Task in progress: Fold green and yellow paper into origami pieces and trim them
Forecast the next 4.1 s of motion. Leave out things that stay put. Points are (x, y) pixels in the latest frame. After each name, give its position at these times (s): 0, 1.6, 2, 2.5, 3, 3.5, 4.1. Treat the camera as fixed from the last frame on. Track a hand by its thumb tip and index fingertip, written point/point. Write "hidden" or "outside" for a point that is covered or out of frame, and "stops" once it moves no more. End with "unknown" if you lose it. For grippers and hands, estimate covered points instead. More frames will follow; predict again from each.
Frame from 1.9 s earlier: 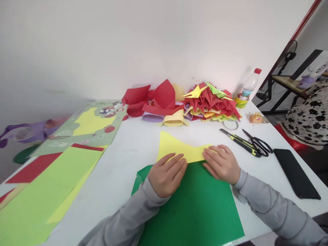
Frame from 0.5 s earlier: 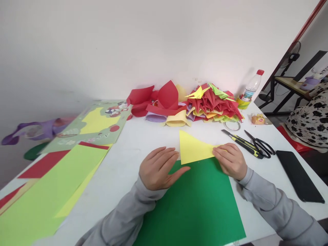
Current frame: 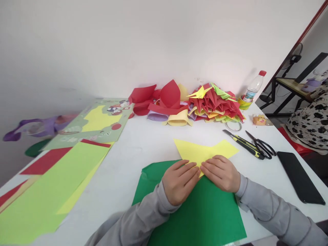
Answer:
folded yellow paper sheet: (203, 153) (191, 161) (193, 157) (193, 141) (200, 146) (203, 147) (205, 148)
left hand: (197, 174)/(201, 175) (181, 158)/(187, 154) (182, 154)/(184, 157) (191, 162)/(190, 162) (205, 174)/(200, 182) (205, 178)/(201, 185) (201, 183)/(194, 187)
right hand: (208, 173)/(201, 170) (211, 183)/(216, 157) (217, 162)/(211, 153) (234, 139)/(231, 140) (200, 171)/(204, 176) (201, 173)/(204, 181) (203, 168)/(208, 174)

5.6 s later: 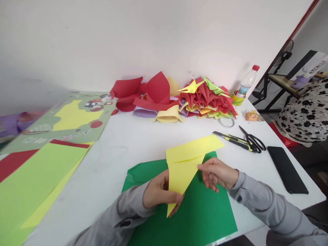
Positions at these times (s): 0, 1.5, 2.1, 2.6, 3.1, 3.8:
folded yellow paper sheet: (186, 164) (193, 155) (185, 147) (174, 142) (172, 145) (166, 153)
left hand: (184, 201)/(186, 196) (194, 168)/(191, 182) (187, 162)/(180, 172) (175, 156)/(169, 163) (173, 156)/(169, 162) (186, 160)/(186, 160)
right hand: (197, 165)/(203, 181) (192, 170)/(195, 183) (211, 159)/(205, 162) (213, 147)/(212, 152) (204, 156)/(200, 154) (200, 165)/(201, 163)

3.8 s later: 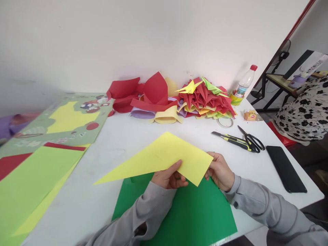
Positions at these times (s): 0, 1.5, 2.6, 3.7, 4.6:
folded yellow paper sheet: (165, 154) (160, 150) (186, 140) (182, 137) (169, 156)
left hand: (185, 161)/(185, 161) (191, 163)/(190, 172) (171, 156)/(165, 161) (157, 152)/(140, 164) (188, 173)/(190, 177)
right hand: (199, 166)/(200, 164) (196, 164)/(196, 170) (213, 151)/(216, 153) (213, 146)/(216, 151) (196, 175)/(192, 175)

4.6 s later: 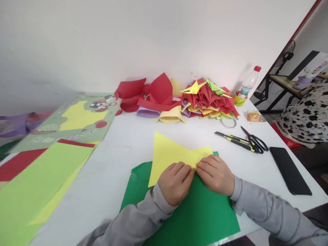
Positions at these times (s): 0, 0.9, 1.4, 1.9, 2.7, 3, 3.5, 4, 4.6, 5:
folded yellow paper sheet: (173, 154) (189, 141) (187, 146) (174, 153) (176, 153) (174, 151) (170, 154) stops
black and yellow utility knife: (237, 141) (237, 141) (237, 141) (237, 141) (232, 139) (222, 141) (218, 153) (221, 159) (223, 158) (223, 158)
left hand: (192, 171)/(194, 175) (167, 153)/(171, 156) unknown
right hand: (199, 173)/(195, 173) (218, 151)/(212, 151) (214, 156)/(207, 157) (205, 165)/(203, 164) (232, 141)/(230, 136) (222, 144)/(221, 137) (219, 157)/(216, 150) (222, 163)/(216, 157) stops

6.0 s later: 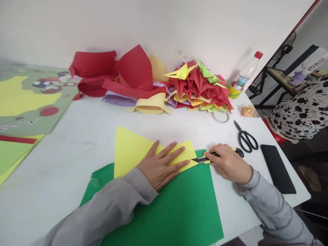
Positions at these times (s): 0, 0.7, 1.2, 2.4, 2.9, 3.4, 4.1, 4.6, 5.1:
folded yellow paper sheet: (146, 152) (146, 153) (145, 152) (146, 152) (145, 151) (146, 152) (157, 157) (163, 146) (162, 146)
black and yellow utility knife: (212, 158) (213, 159) (213, 160) (210, 164) (208, 165) (206, 166) (206, 161) (206, 153) (206, 158)
left hand: (178, 172)/(189, 162) (178, 172)/(189, 161) (179, 172)/(189, 161) (178, 170)/(186, 154) (178, 168)/(185, 153) (177, 166)/(186, 153) (166, 183)/(172, 155) (170, 164)/(178, 147) (170, 159)/(179, 147)
right hand: (212, 161)/(204, 155) (214, 162)/(205, 156) (213, 164)/(205, 157) (209, 167)/(201, 160) (207, 170)/(199, 162) (205, 171)/(198, 162) (205, 166)/(199, 157) (200, 157)/(197, 150) (201, 163)/(199, 156)

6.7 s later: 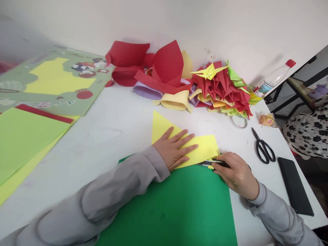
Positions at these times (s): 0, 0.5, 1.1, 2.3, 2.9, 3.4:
folded yellow paper sheet: (182, 143) (182, 144) (186, 149) stops
black and yellow utility knife: (219, 164) (217, 166) (224, 160) (215, 166) (211, 168) (209, 168)
left hand: (189, 158)/(196, 146) (188, 156)/(197, 146) (184, 166)/(192, 143) (187, 165)/(196, 145) unknown
right hand: (216, 169)/(212, 167) (213, 169)/(209, 167) (222, 164)/(218, 162) (213, 170)/(209, 168) (210, 172)/(205, 170) (207, 173)/(203, 170)

